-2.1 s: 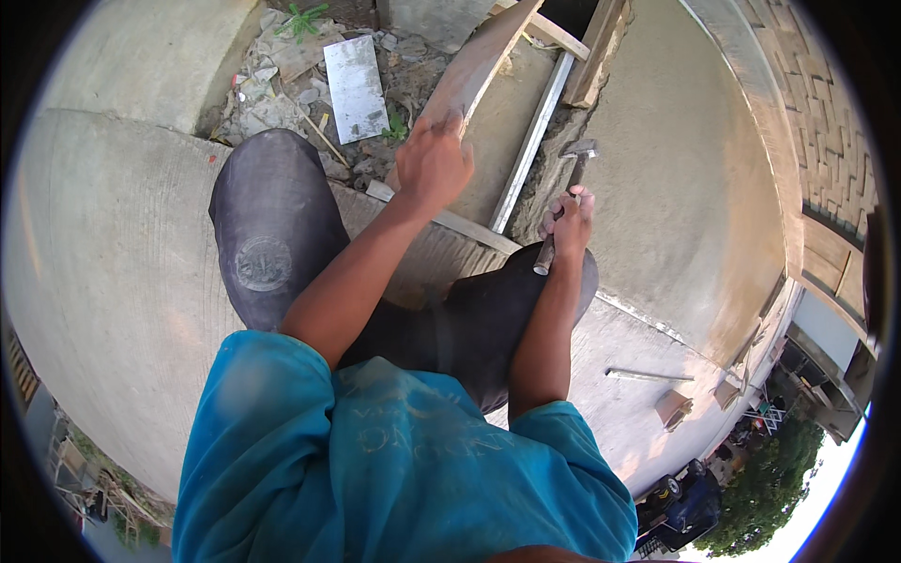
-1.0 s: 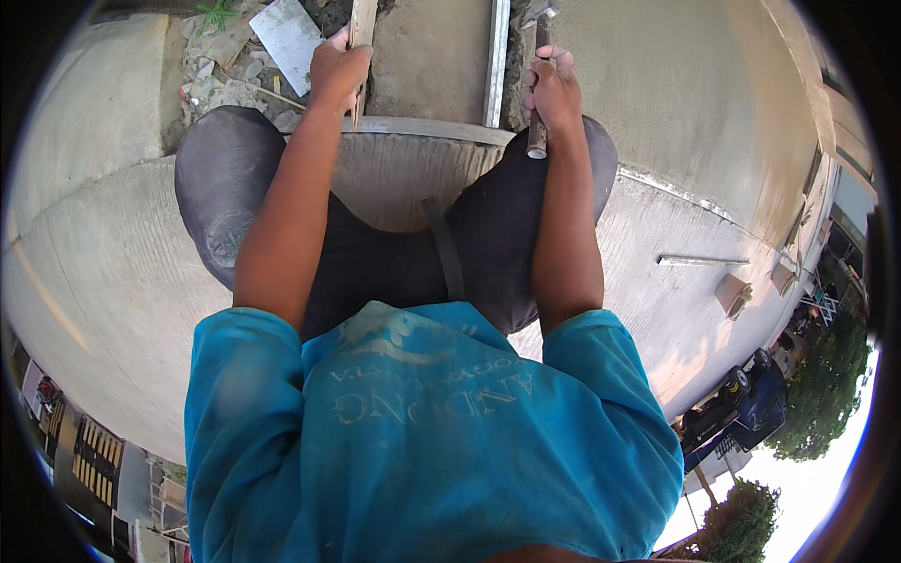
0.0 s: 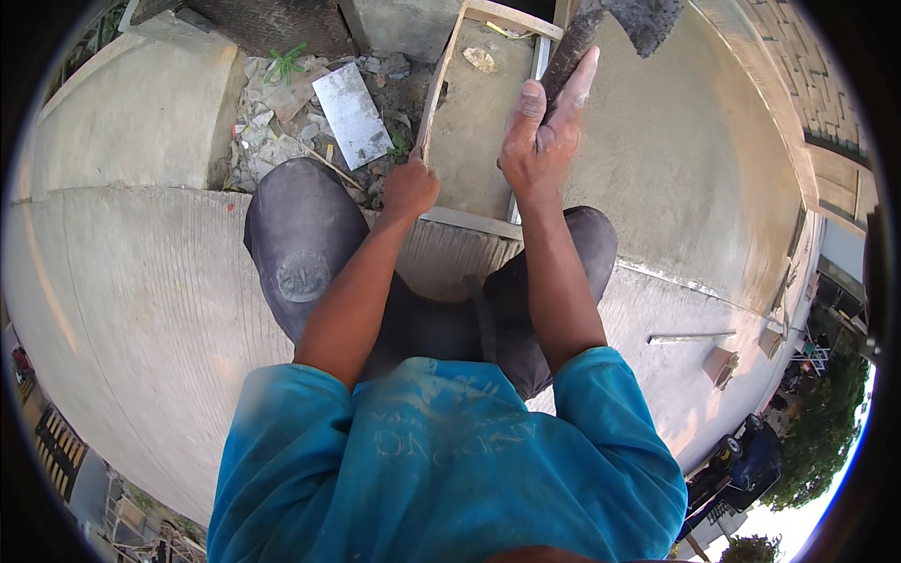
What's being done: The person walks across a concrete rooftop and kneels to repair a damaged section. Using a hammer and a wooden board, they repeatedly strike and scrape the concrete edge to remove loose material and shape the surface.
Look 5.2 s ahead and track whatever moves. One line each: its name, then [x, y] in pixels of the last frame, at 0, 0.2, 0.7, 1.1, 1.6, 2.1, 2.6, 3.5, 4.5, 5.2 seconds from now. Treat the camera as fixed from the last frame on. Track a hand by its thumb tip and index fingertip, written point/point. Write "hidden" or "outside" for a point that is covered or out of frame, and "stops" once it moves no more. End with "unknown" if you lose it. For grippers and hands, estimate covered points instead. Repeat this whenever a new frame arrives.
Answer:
claw hammer: [570, 59] [478, 93] [469, 86] [496, 72] [475, 87] [472, 88] [460, 91] [545, 149] [552, 136] [543, 161]
thin brown wooden board: [438, 87] [437, 87] [435, 91] [441, 88] [437, 96] [437, 90] [435, 88] [425, 109] [419, 124] [417, 159]
left hand: [428, 172]/[415, 154] [432, 175]/[419, 159] [430, 174]/[418, 162] [432, 172]/[420, 165] [430, 171]/[418, 168] [424, 172]/[411, 170] [421, 172]/[405, 171] [422, 172]/[410, 170] [413, 188]/[405, 192] [421, 189]/[411, 183]
right hand: [521, 84]/[583, 52] [478, 120]/[491, 79] [465, 112]/[487, 103] [479, 96]/[498, 95] [479, 106]/[496, 108] [471, 113]/[488, 111] [461, 116]/[477, 116] [535, 136]/[534, 147] [549, 129]/[543, 141] [541, 122]/[536, 140]

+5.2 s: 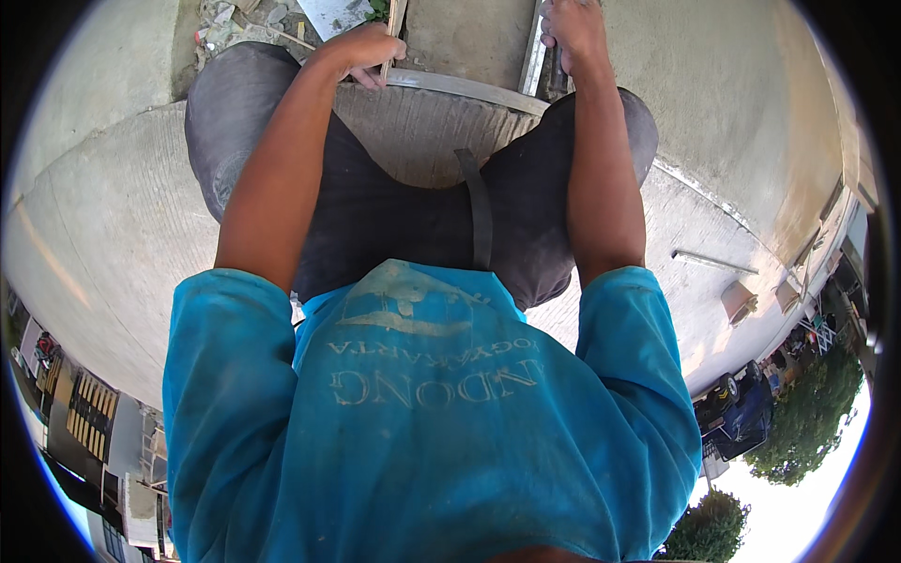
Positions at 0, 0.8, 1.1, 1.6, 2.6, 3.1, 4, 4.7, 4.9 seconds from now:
claw hammer: [560, 20] [533, 22] [456, 75] [418, 74] [396, 53] [399, 64] [404, 73] [390, 56] [327, 54]
thin brown wooden board: [396, 20] [382, 38] [410, 0] outside outside outside outside stops
left hand: [401, 52]/[393, 48] [386, 11]/[376, 22] outside outside outside outside outside outside outside
right hand: outside [519, 28]/[535, 22] [451, 88]/[462, 67] [423, 95]/[429, 65] [398, 79]/[402, 47] [403, 90]/[410, 60] [415, 88]/[419, 59] [387, 66]/[399, 43] [330, 69]/[337, 42]

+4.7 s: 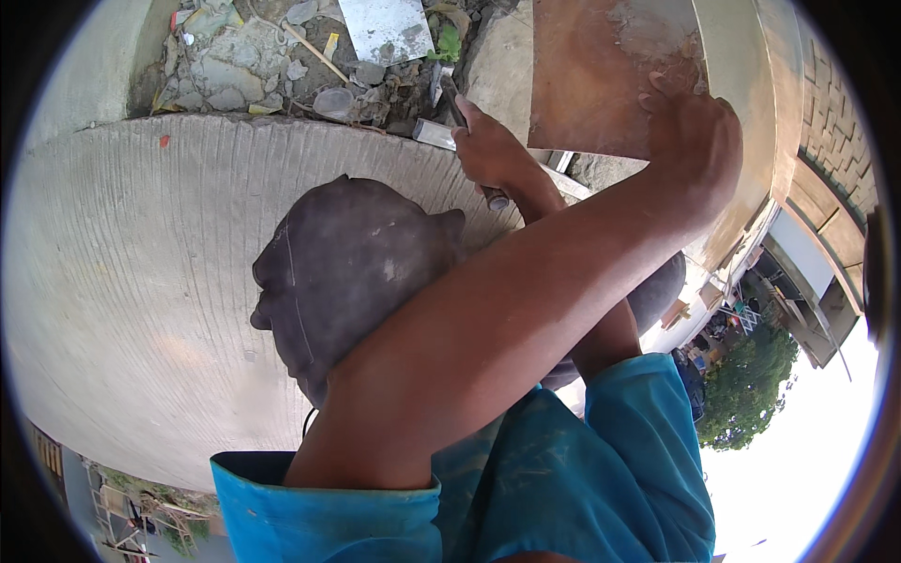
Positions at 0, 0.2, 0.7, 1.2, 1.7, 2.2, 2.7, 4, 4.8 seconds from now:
claw hammer: [459, 115] [399, 98] [426, 97] [473, 92] [480, 66] [422, 70] [466, 78] [468, 102] [477, 83]
thin brown wooden board: [611, 70] [615, 78] [608, 80] [614, 81] [611, 87] [606, 89] [614, 84] [614, 88] [621, 65]
white rectangular tile: [386, 24] [386, 24] [386, 24] [309, 3] outside stops
left hand: [707, 144]/[701, 130] [703, 138]/[699, 123] [693, 138]/[691, 124] [701, 147]/[698, 135] [694, 144]/[693, 130] [686, 142]/[683, 127] [688, 149]/[684, 136] [687, 151]/[685, 130] [674, 146]/[680, 83]
right hand: [462, 131]/[466, 100] [409, 124]/[408, 82] [421, 120]/[438, 80] [461, 118]/[487, 86] [453, 115]/[485, 67] [418, 119]/[441, 76] [444, 118]/[466, 85] [465, 116]/[485, 87] [466, 116]/[493, 82]

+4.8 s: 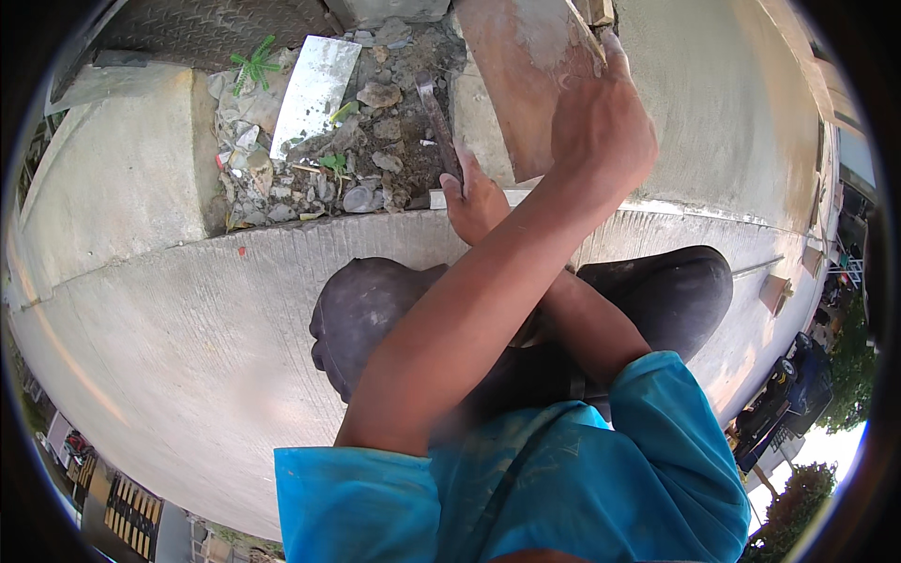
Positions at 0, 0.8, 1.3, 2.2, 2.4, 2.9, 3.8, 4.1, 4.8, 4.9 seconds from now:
claw hammer: [446, 148] [437, 83] [452, 82] [448, 72] [464, 71] [441, 89] [468, 84] [452, 74] [433, 64] [454, 68]
thin brown wooden board: [528, 70] [523, 65] [531, 68] [532, 72] [544, 81] [517, 68] [576, 60] [541, 82] [522, 71] [543, 79]
left hand: [621, 114]/[595, 47] [623, 125]/[598, 55] [632, 117]/[612, 55] [631, 110]/[619, 44] [635, 119]/[617, 60] [626, 111]/[609, 51] [638, 112]/[618, 47] [624, 116]/[611, 54] [621, 115]/[606, 56] [627, 119]/[613, 59]
right hand: [448, 178]/[462, 140] [431, 103]/[443, 70] [435, 101]/[446, 68] [443, 90]/[454, 54] [453, 92]/[466, 59] [442, 102]/[452, 69] [445, 86]/[454, 60] [441, 89]/[452, 60] stops

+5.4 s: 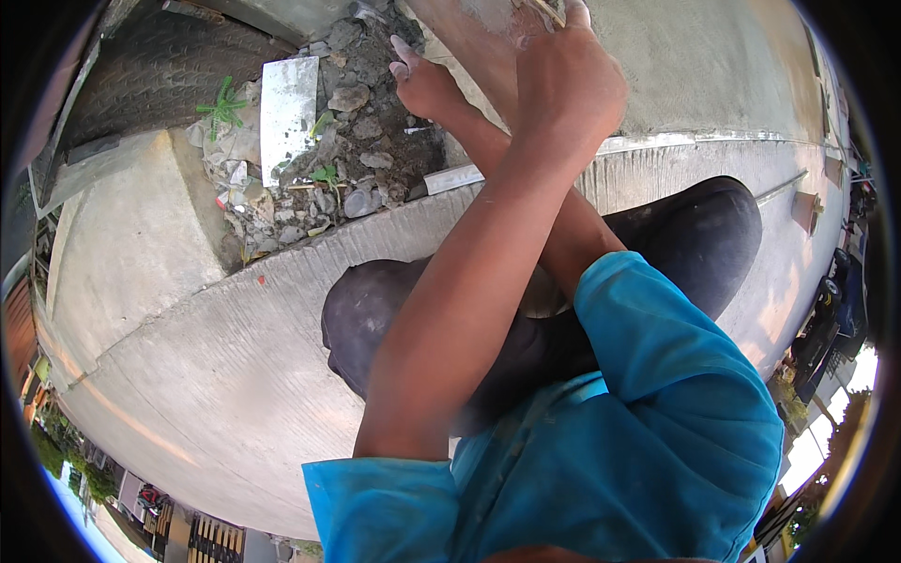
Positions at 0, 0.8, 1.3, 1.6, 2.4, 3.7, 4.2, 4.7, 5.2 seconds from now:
claw hammer: [397, 51] [423, 74] [427, 49] [429, 105] [442, 131] [429, 11] [420, 8] [427, 2] outside
thin brown wooden board: [479, 34] [497, 35] [501, 29] [472, 10] outside [693, 51] [676, 32] hidden hidden
left hand: [591, 56]/outside [599, 59]/[571, 5] [609, 74]/[530, 3] [581, 83]/[494, 34] [622, 63]/[571, 3] [726, 133]/[731, 32] [735, 115]/outside unknown
right hand: [400, 70]/[403, 42] [417, 91]/[430, 75] [427, 63]/[441, 57] [433, 134]/[450, 120] [444, 156]/[457, 139] [414, 28]/[433, 12] [419, 24]/[432, 14] outside outside

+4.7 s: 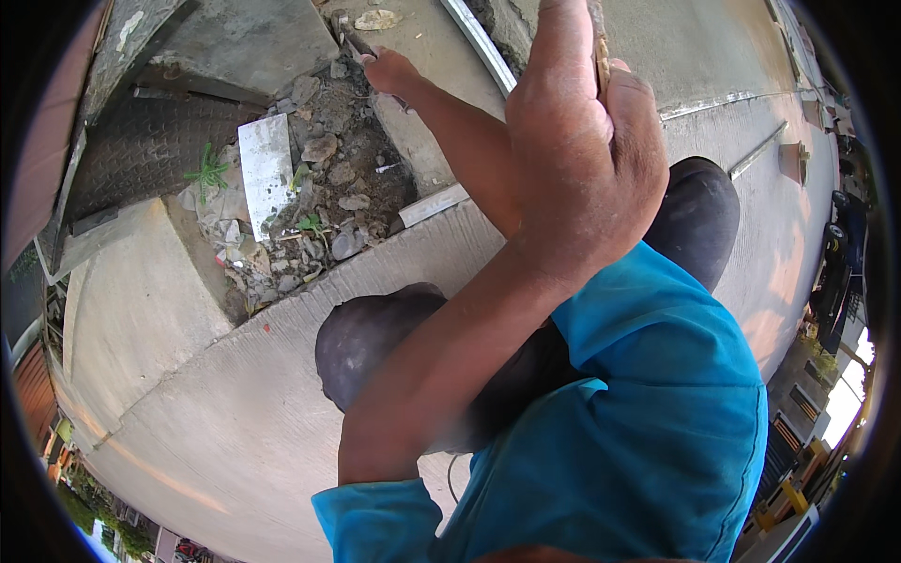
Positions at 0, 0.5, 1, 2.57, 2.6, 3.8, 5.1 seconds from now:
claw hammer: [362, 49] [349, 30] [325, 41] [366, 43] [372, 46] hidden [334, 41]
right hand: [359, 43]/[373, 29] [346, 50]/[359, 43] [338, 61]/[352, 43] [367, 45]/[382, 36] [366, 46]/[381, 39] unknown

